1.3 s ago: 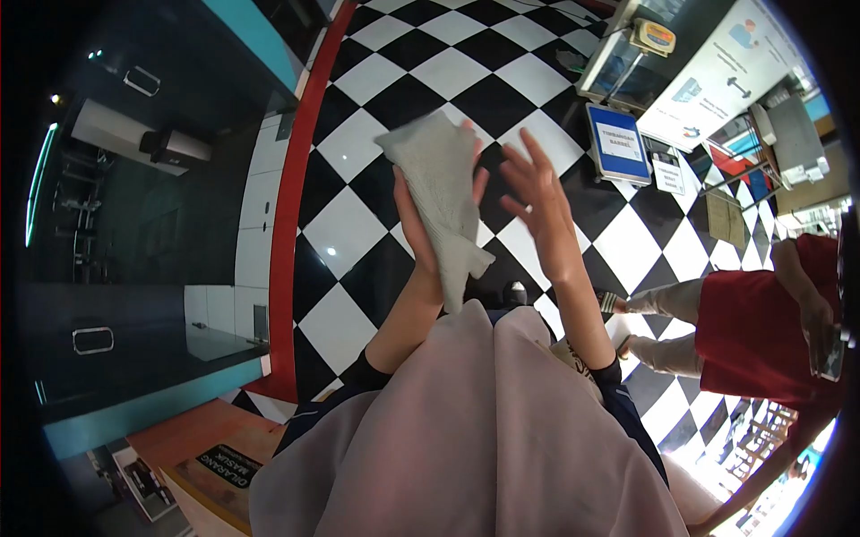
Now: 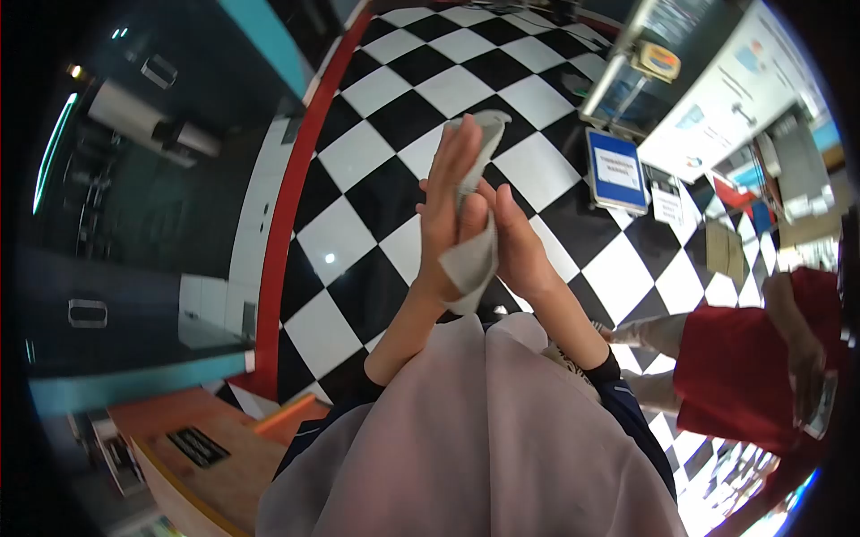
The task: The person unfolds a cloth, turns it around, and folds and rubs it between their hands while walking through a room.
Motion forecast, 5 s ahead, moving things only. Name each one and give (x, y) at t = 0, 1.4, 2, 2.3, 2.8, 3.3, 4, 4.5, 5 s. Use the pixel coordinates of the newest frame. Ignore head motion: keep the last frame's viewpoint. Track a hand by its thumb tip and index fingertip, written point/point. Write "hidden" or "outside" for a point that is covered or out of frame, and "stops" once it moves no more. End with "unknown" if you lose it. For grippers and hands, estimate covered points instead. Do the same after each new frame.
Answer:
grey-green cloth: (476, 215) (504, 188) (500, 194) (507, 174) (341, 199) (352, 214) (178, 259) (133, 199) (112, 236)
left hand: (480, 200)/(471, 133) (461, 170)/(513, 182) (500, 174)/(485, 102) (436, 176)/(494, 185) (325, 174)/(327, 125) (319, 233)/(300, 177) (171, 255)/(169, 229) (150, 221)/(164, 198) (102, 243)/(106, 234)
right hand: (507, 178)/(450, 166) (548, 198)/(530, 118) (557, 163)/(498, 136) (565, 224)/(499, 141) (484, 169)/(424, 162) (401, 174)/(338, 152) (218, 211)/(211, 230) (134, 212)/(132, 189) (119, 202)/(124, 203)

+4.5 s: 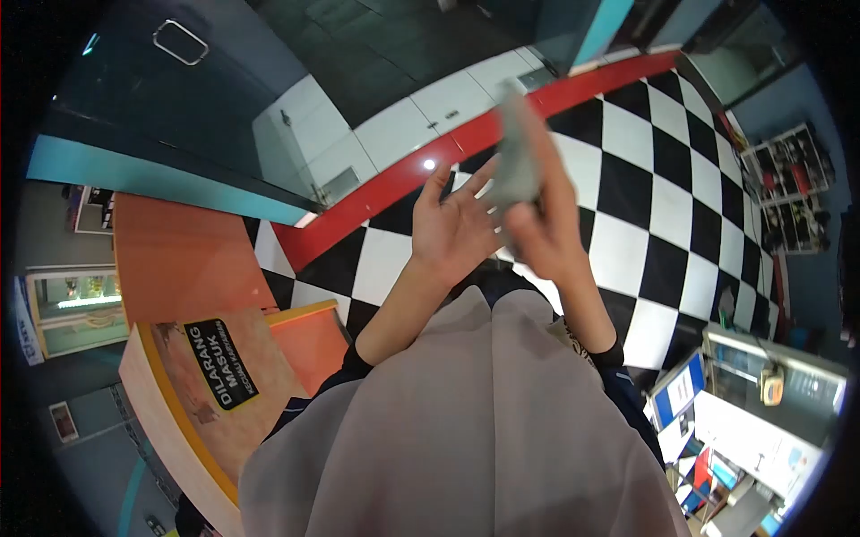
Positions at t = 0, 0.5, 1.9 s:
grey-green cloth: (515, 158) (310, 50) outside
left hand: (446, 158)/(503, 150) (280, 45)/(298, 25) outside
right hand: (502, 210)/(517, 110) (384, 12)/(379, 13) outside

